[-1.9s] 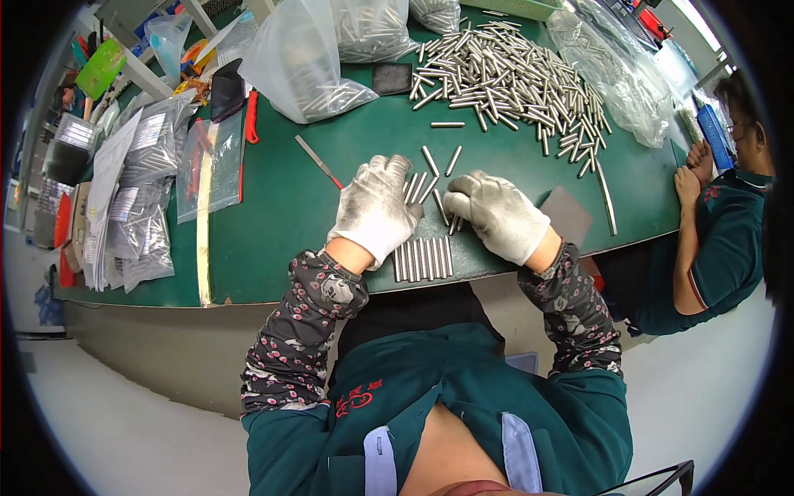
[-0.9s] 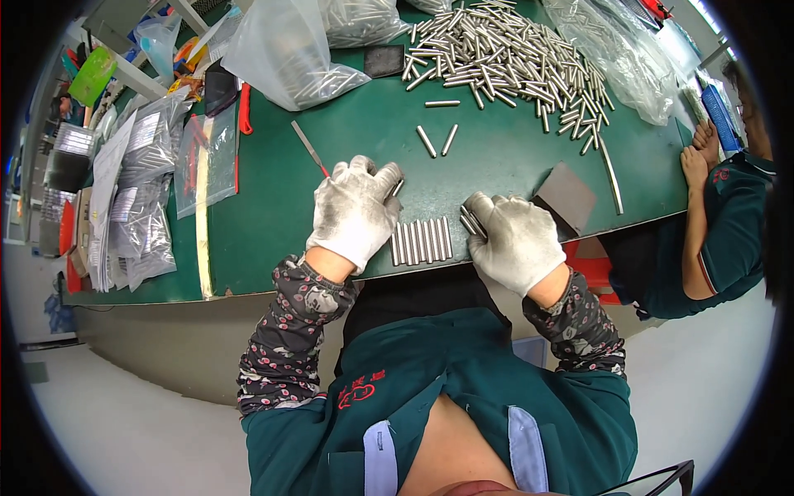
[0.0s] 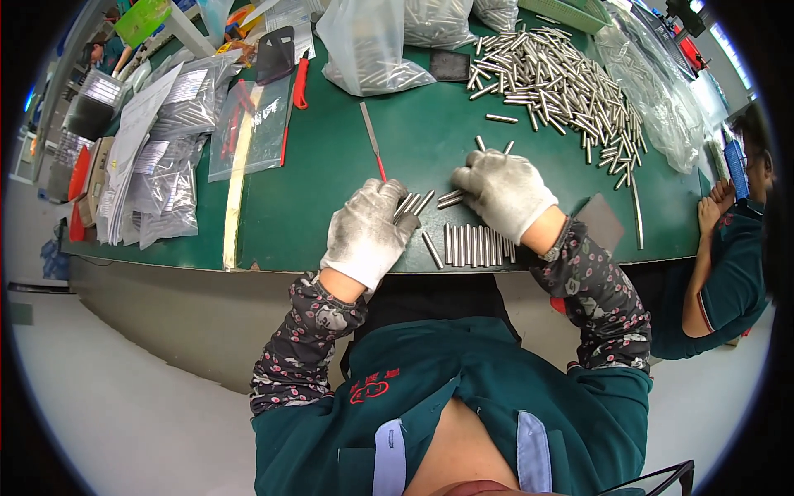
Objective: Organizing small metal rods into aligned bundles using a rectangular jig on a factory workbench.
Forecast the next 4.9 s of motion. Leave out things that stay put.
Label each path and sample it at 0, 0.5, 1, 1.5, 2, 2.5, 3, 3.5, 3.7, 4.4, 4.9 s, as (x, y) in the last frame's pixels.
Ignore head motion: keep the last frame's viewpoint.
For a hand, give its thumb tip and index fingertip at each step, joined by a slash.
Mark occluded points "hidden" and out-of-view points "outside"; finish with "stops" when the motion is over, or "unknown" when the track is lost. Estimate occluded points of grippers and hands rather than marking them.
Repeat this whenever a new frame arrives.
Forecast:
bundle of short steel rods: (475, 246) (475, 246) (467, 245) (442, 245) (441, 246) (477, 246) (491, 243) (508, 244) (510, 244) (489, 245) (491, 244)
left hand: (409, 219)/(398, 195) (389, 227)/(384, 206) (408, 271)/(410, 218) (418, 270)/(417, 222) (391, 227)/(371, 237) (414, 251)/(404, 227) (451, 284)/(471, 208) (477, 283)/(495, 208) (492, 275)/(497, 212) (426, 292)/(450, 206) (443, 302)/(469, 226)
right hand: (471, 196)/(467, 185) (538, 233)/(538, 218) (497, 255)/(501, 219) (445, 270)/(448, 222) (429, 275)/(433, 219) (491, 170)/(508, 141) (536, 176)/(529, 170) (537, 256)/(533, 230) (515, 269)/(516, 212) (525, 275)/(539, 226) (520, 278)/(523, 234)

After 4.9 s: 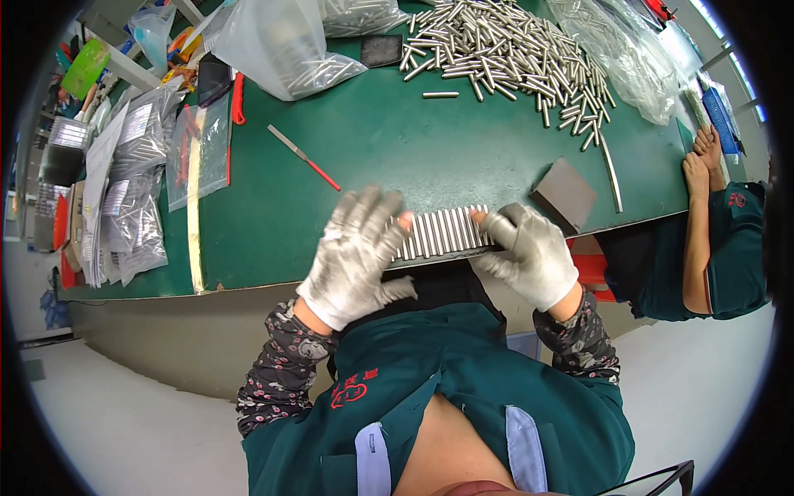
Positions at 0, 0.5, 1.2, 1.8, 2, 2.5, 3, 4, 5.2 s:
bundle of short steel rods: (437, 232) (459, 226) (457, 227) (434, 230) (433, 231) (453, 228) (435, 231) (412, 229) (417, 287)
left hand: (406, 295)/(415, 215) (435, 300)/(454, 225) (433, 286)/(444, 213) (382, 272)/(362, 200) (400, 278)/(391, 195) (436, 263)/(438, 209) (393, 255)/(367, 215) (426, 261)/(418, 240) (399, 257)/(426, 246)
right hand: (484, 260)/(479, 214) (489, 263)/(486, 221) (491, 263)/(490, 222) (496, 251)/(490, 214) (494, 252)/(490, 215) (496, 247)/(492, 211) (500, 222)/(496, 191) (414, 226)/(409, 199) (413, 266)/(394, 247)

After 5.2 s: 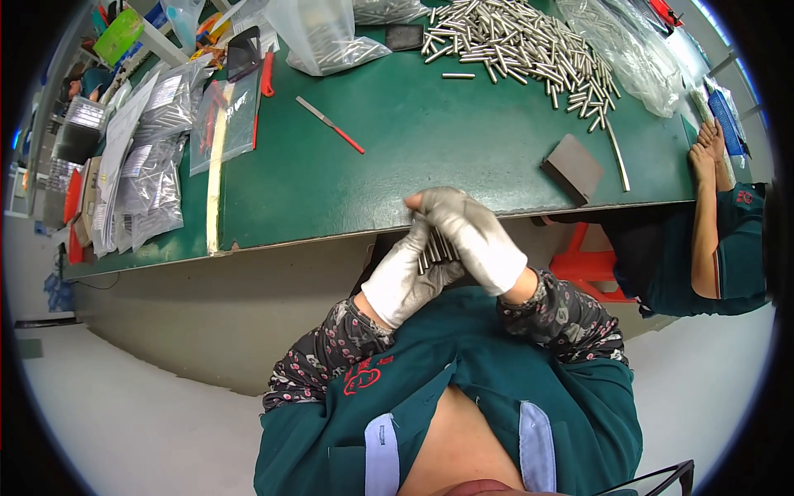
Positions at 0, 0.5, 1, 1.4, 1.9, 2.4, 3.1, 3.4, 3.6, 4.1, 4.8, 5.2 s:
bundle of short steel rods: (435, 249) (424, 215) (427, 163) (420, 166) (425, 168) (422, 168) (423, 165) (430, 170) (440, 168) (430, 170) hidden hidden
gray-brown rectangular block: (573, 169) (573, 169) (573, 169) (573, 169) (573, 169) (563, 159) (455, 156) (507, 129) (520, 133) stops
left hand: (418, 221)/(444, 214) (458, 248)/(453, 212) (445, 185)/(435, 143) (445, 185)/(429, 135) (448, 188)/(415, 105) (436, 187)/(413, 103) (446, 189)/(416, 103) (440, 187)/(416, 104) (452, 181)/(426, 106) (454, 184)/(401, 102) (445, 199)/(419, 128) (447, 198)/(422, 127)
right hand: (434, 221)/(415, 207) (493, 161)/(456, 138) (448, 168)/(436, 145) (443, 168)/(433, 147) (446, 169)/(438, 153) (549, 161)/(567, 127) (459, 178)/(451, 134) (492, 144)/(508, 109) (450, 158)/(465, 137) (402, 200)/(426, 147) (419, 171)/(417, 155) (441, 164)/(449, 156)

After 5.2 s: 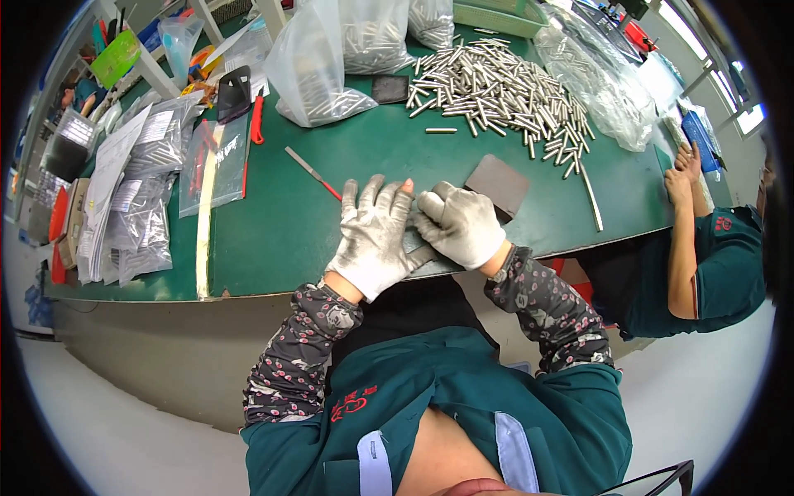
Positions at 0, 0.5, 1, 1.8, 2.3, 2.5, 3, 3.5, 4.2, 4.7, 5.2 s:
gray-brown rectangular block: (498, 186) (496, 189) (489, 203) hidden hidden hidden hidden (495, 200) (493, 200) (491, 201) hidden
left hand: (429, 250)/(406, 182) (479, 218)/(481, 149) (494, 224)/(485, 127) (492, 224)/(487, 132) (492, 219)/(487, 131) (493, 220)/(487, 133) (488, 219)/(487, 130) (474, 229)/(486, 135) (476, 230)/(485, 137) (473, 230)/(485, 139) (488, 226)/(488, 132)
right hand: (424, 218)/(431, 210) (501, 152)/(506, 155) (493, 169)/(499, 169) (491, 175)/(495, 179) (491, 176)/(494, 179) (491, 180)/(495, 184) (494, 175)/(499, 177) (570, 161)/(563, 166) (569, 162)/(564, 166) (561, 160)/(556, 164) (486, 179)/(493, 178)

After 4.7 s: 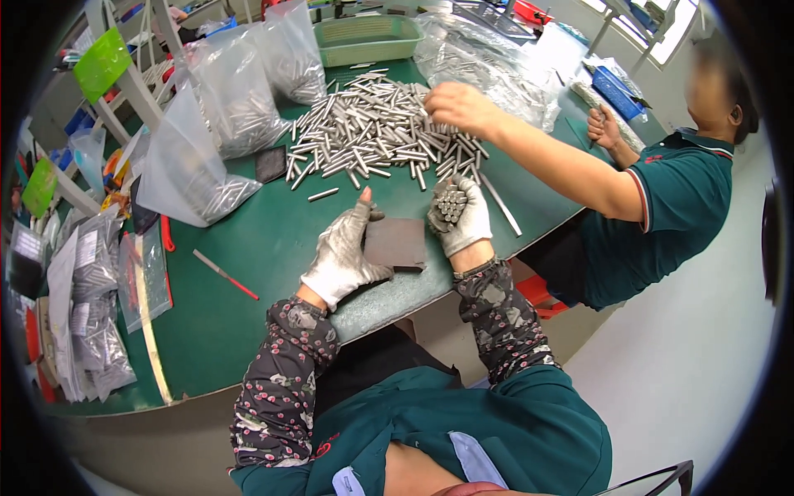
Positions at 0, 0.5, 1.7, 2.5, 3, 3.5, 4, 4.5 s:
bundle of short steel rods: (450, 203) hidden hidden (226, 139) (200, 123) hidden hidden hidden
gray-brown rectangular block: (395, 243) hidden hidden (371, 262) (371, 262) (371, 262) (371, 262) (378, 258)
translucent plastic bag partly filled with rods: (190, 166) (190, 166) (190, 166) (182, 178) (198, 171) (209, 178) (213, 170) (187, 173)
left hand: (387, 276)/(368, 185) (399, 269)/(369, 178) (452, 223)/(443, 200) (149, 175)/(165, 148) (160, 191)/(166, 176) (156, 168)/(171, 157) (148, 173)/(166, 156) (127, 205)/(127, 170)
right hand: (458, 176)/(453, 182) (378, 226)/(383, 224) (442, 204)/(413, 200) (203, 103)/(202, 113) (172, 119)/(186, 128) (201, 159)/(214, 151) (197, 159)/(205, 149) (357, 233)/(351, 186)

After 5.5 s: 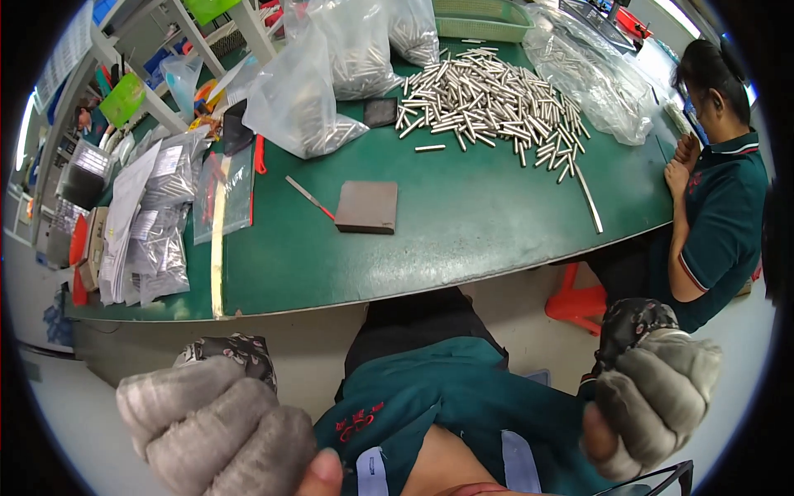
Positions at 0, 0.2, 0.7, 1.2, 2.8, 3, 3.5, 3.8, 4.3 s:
gray-brown rectangular block: (367, 206) (367, 206) (362, 210) (309, 187) (301, 195) stops
loose handful of short steel rods: hidden hidden hidden hidden (429, 203) (438, 204) (443, 205) (449, 200) (450, 207)
left hand: (319, 481)/(315, 465) outside (347, 235)/(356, 179) (310, 206)/(297, 171) (418, 256)/(397, 194) (432, 264)/(420, 207) (436, 254)/(434, 223) (456, 252)/(451, 224) (454, 267)/(453, 237)
right hand: (596, 417)/(592, 410) (607, 456)/(623, 428) (583, 205)/(583, 190) (499, 162)/(503, 137) (444, 236)/(440, 201) (469, 242)/(465, 206) (487, 240)/(490, 229) (489, 243)/(492, 233) (478, 248)/(487, 229)

